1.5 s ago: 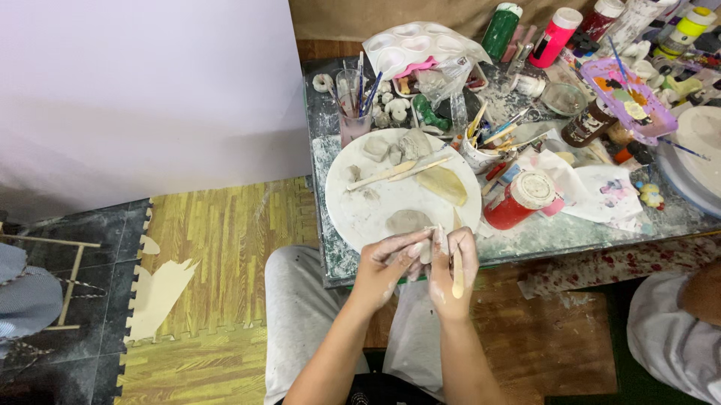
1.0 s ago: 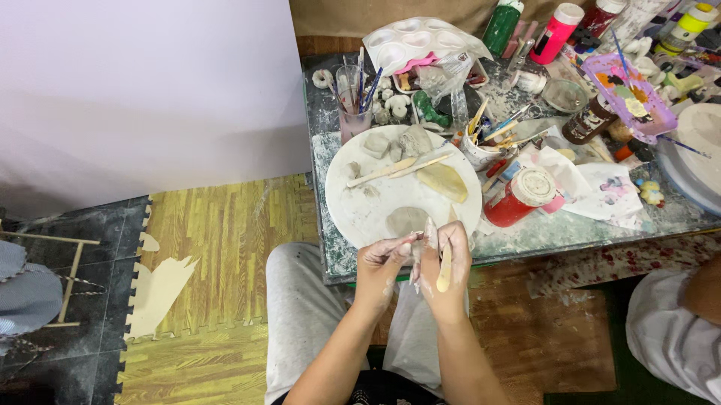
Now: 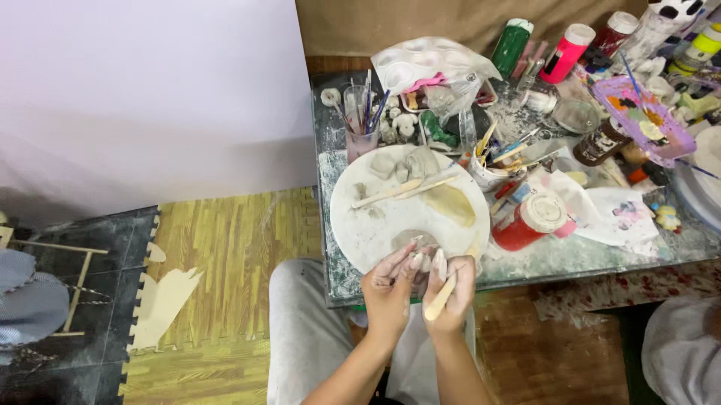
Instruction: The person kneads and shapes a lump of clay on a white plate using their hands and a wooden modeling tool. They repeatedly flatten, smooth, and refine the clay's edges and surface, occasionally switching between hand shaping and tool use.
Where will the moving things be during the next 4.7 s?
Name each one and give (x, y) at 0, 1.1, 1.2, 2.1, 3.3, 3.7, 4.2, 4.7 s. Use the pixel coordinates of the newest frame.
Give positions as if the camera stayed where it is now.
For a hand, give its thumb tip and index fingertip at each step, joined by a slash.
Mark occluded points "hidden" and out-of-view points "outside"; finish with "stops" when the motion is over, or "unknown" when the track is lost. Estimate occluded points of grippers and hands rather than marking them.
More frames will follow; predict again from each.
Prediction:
small grey clay lump: (427, 259) (433, 256) (432, 257) (414, 264) (418, 259) (379, 247) (375, 239) (396, 227)
wooden modeling tool: (449, 286) (475, 294) (474, 294) (465, 303) (449, 327) (482, 258) (415, 226) (415, 226)
left hand: (415, 261)/(414, 244) (420, 262)/(430, 256) (424, 269)/(427, 259) (400, 265)/(406, 250) (410, 267)/(410, 246) (369, 251)/(368, 235) (375, 241)/(373, 233) (390, 229)/(398, 225)
right hand: (437, 263)/(443, 272) (447, 260)/(455, 273) (446, 262)/(456, 274) (426, 274)/(442, 279) (452, 286)/(454, 286) (485, 250)/(481, 242) (449, 213)/(453, 200) (442, 225)/(455, 206)

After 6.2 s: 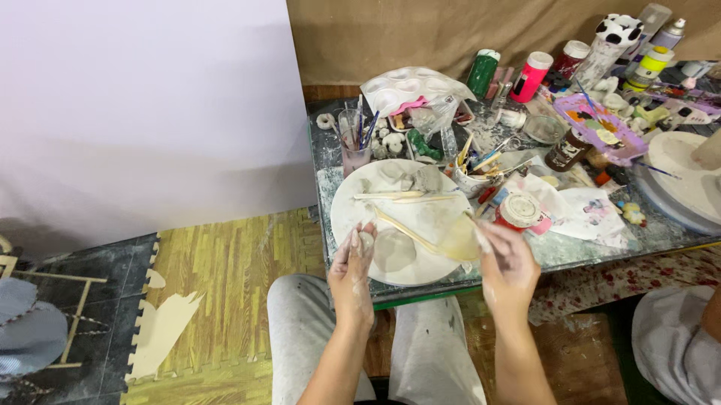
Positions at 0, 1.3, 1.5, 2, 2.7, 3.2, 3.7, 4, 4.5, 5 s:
small grey clay lump: (365, 242) (406, 258) (416, 263) (455, 254) (443, 255) (441, 266) (433, 272) (428, 275) (430, 270) (433, 267)
yellow sponge: (460, 239) (379, 191) stops
left hand: (356, 239)/(361, 227) (403, 257)/(397, 227) (410, 265)/(405, 232) (366, 253)/(363, 227) (368, 232)/(378, 218) (371, 230)/(369, 215) (377, 255)/(376, 237) (421, 300)/(422, 268) (425, 287)/(424, 263) (422, 288)/(424, 262)
right hand: (483, 247)/(486, 229) (412, 273)/(403, 235) (417, 277)/(413, 249) (450, 265)/(458, 242) (446, 269)/(451, 246) (438, 278)/(446, 259) (436, 289)/(446, 266) (441, 301)/(449, 276) (433, 303)/(446, 273) (420, 242)/(416, 219)

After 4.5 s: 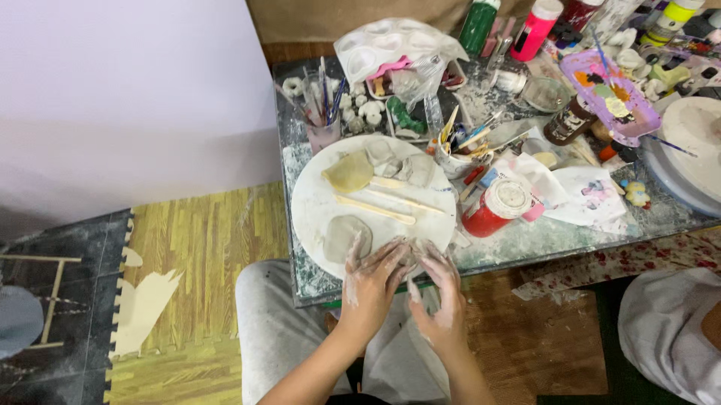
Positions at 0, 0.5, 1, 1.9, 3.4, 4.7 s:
wooden modeling tool: (375, 210) (377, 205) (400, 210) (478, 242) (463, 247) (466, 265)
left hand: (404, 273)/(402, 248) (400, 275)/(402, 248) (440, 290)/(431, 250) (432, 290)/(422, 252) (404, 281)/(398, 246) (413, 264)/(409, 241)
right hand: (413, 288)/(427, 257) (400, 224)/(396, 200) (416, 218)/(418, 203) (487, 247)/(493, 237) (452, 249)/(445, 237) (451, 267)/(447, 261)

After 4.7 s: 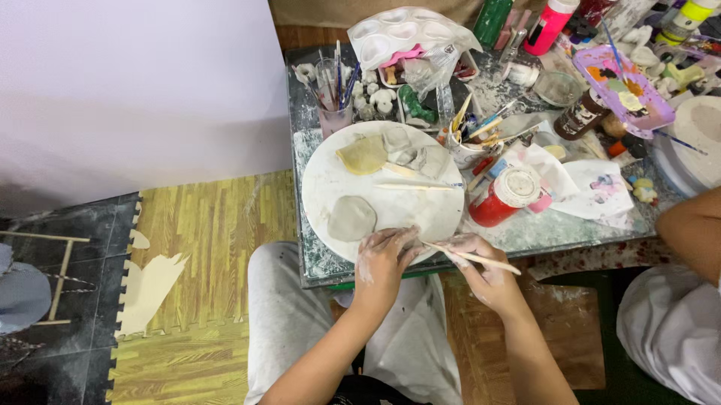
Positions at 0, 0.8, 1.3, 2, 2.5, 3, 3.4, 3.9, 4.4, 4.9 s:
wooden modeling tool: (471, 256) (470, 257) (474, 253) (480, 266) (468, 261) (468, 260) (480, 269) (440, 277) (433, 279) (466, 273)
left hand: (418, 253)/(415, 230) (419, 250)/(416, 229) (418, 250)/(416, 229) (414, 266)/(419, 232) (416, 276)/(416, 240) (420, 278)/(416, 236) (418, 274)/(413, 233) (418, 267)/(417, 232) (417, 272)/(418, 236) (413, 268)/(405, 230)
right hand: (455, 259)/(452, 252) (455, 257)/(455, 251) (455, 253)/(456, 249) (458, 268)/(459, 264) (448, 262)/(445, 256) (448, 258)/(449, 253) (462, 264)/(468, 258) (433, 263)/(435, 266) (428, 265)/(434, 267) (450, 260)/(451, 261)

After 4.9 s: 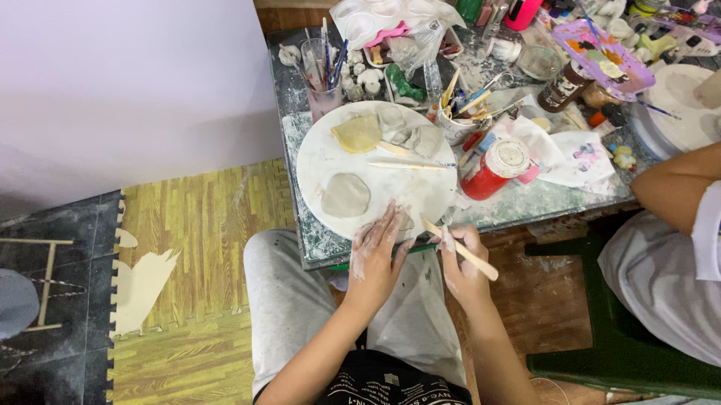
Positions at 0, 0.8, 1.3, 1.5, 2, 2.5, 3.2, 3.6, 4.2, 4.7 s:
small grey clay lump: (404, 225) (402, 226) (395, 224) (392, 226) (387, 237) (395, 233) (388, 221) (385, 226) hidden hidden
wooden modeling tool: (460, 249) (465, 246) (453, 253) (459, 248) (435, 238) (465, 229) (471, 234) (440, 237) (452, 236) (487, 234)
left hand: (408, 246)/(399, 210) (406, 247)/(402, 210) (401, 248)/(387, 206) (395, 250)/(378, 209) (393, 247)/(377, 215) (401, 244)/(382, 203) (399, 234)/(383, 196) (391, 242)/(377, 206) (413, 256)/(424, 225) (429, 243)/(435, 208)
right hand: (444, 237)/(445, 238) (452, 238)/(446, 227) (433, 239)/(429, 230) (447, 226)/(447, 215) (418, 230)/(413, 233) (453, 216)/(446, 216) (460, 225)/(458, 218) (427, 234)/(427, 220) (441, 231)/(441, 221) (478, 225)/(478, 218)

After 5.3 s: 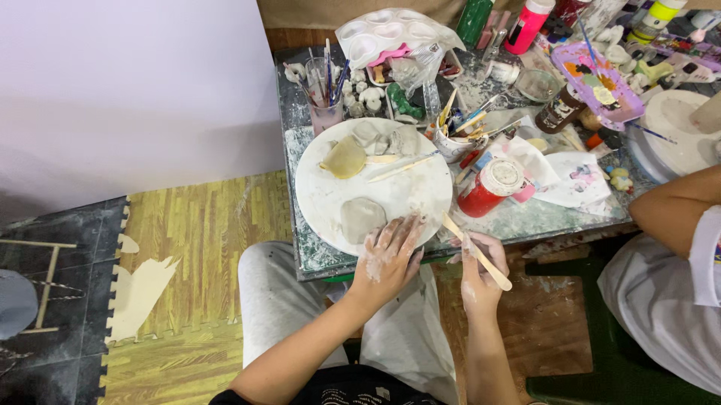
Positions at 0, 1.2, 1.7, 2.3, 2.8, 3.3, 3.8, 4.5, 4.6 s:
small grey clay lump: hidden hidden (415, 224) (384, 237) (383, 248) (384, 247) (386, 240) stops
wooden modeling tool: (477, 252) (472, 240) (475, 256) (468, 246) (441, 252) (446, 246) (446, 240) (437, 240) (435, 240)
left hand: (418, 255)/(418, 219) (409, 264)/(402, 224) (405, 265)/(407, 264) (380, 235)/(384, 253) (377, 248)/(377, 258) (377, 245)/(383, 254) (382, 238)/(387, 247) (380, 232)/(390, 236) (373, 231)/(387, 241)
right hand: (467, 242)/(468, 235) (470, 232)/(467, 226) (483, 252)/(508, 235) (459, 248)/(460, 237) (424, 248)/(420, 247) (432, 242)/(433, 243) (436, 235)/(435, 238) (422, 239)/(423, 240) (419, 242)/(420, 240)

